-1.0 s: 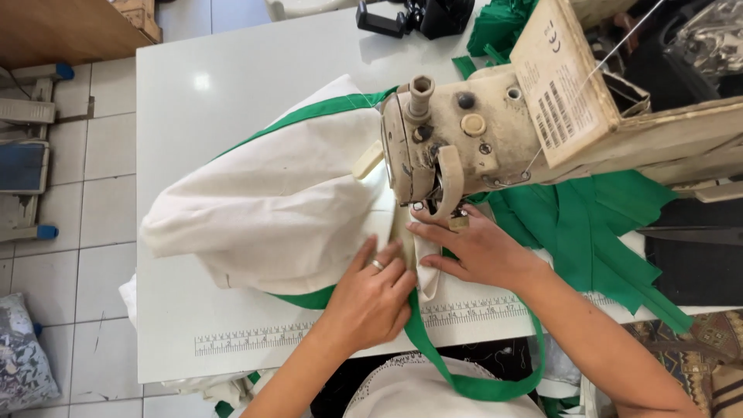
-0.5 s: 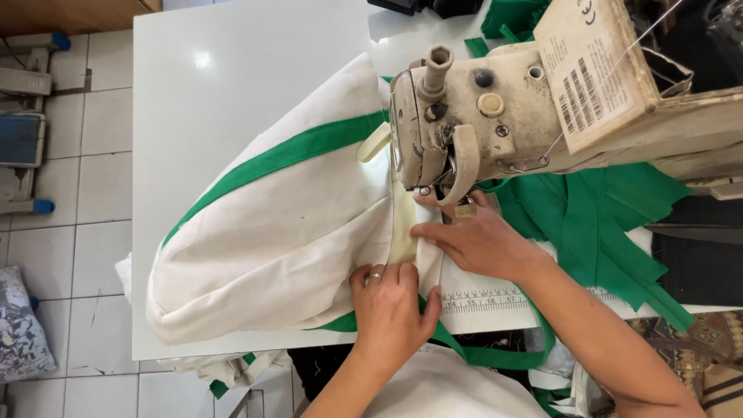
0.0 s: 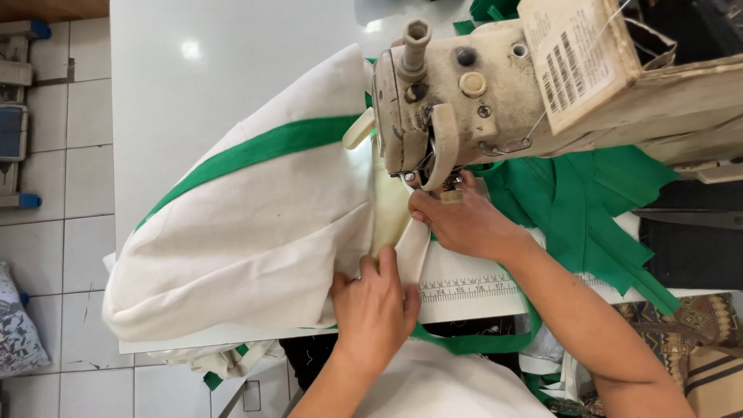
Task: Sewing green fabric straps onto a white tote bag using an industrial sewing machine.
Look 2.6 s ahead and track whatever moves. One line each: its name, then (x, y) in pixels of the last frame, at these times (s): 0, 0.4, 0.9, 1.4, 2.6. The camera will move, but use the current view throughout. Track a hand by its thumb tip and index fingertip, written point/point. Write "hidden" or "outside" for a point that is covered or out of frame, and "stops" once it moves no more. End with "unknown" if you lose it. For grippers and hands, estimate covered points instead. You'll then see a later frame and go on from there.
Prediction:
white tote bag with green straps: (267, 215) (266, 230) (268, 227) (269, 229) (274, 223)
left hand: (409, 287)/(387, 269) (416, 356)/(395, 326) (402, 275)/(378, 261) (395, 279)/(395, 282) (424, 290)/(405, 259)
right hand: (422, 212)/(427, 217) (413, 216)/(417, 214) (424, 213)/(419, 215) (408, 232)/(413, 231) (415, 251)/(407, 245)

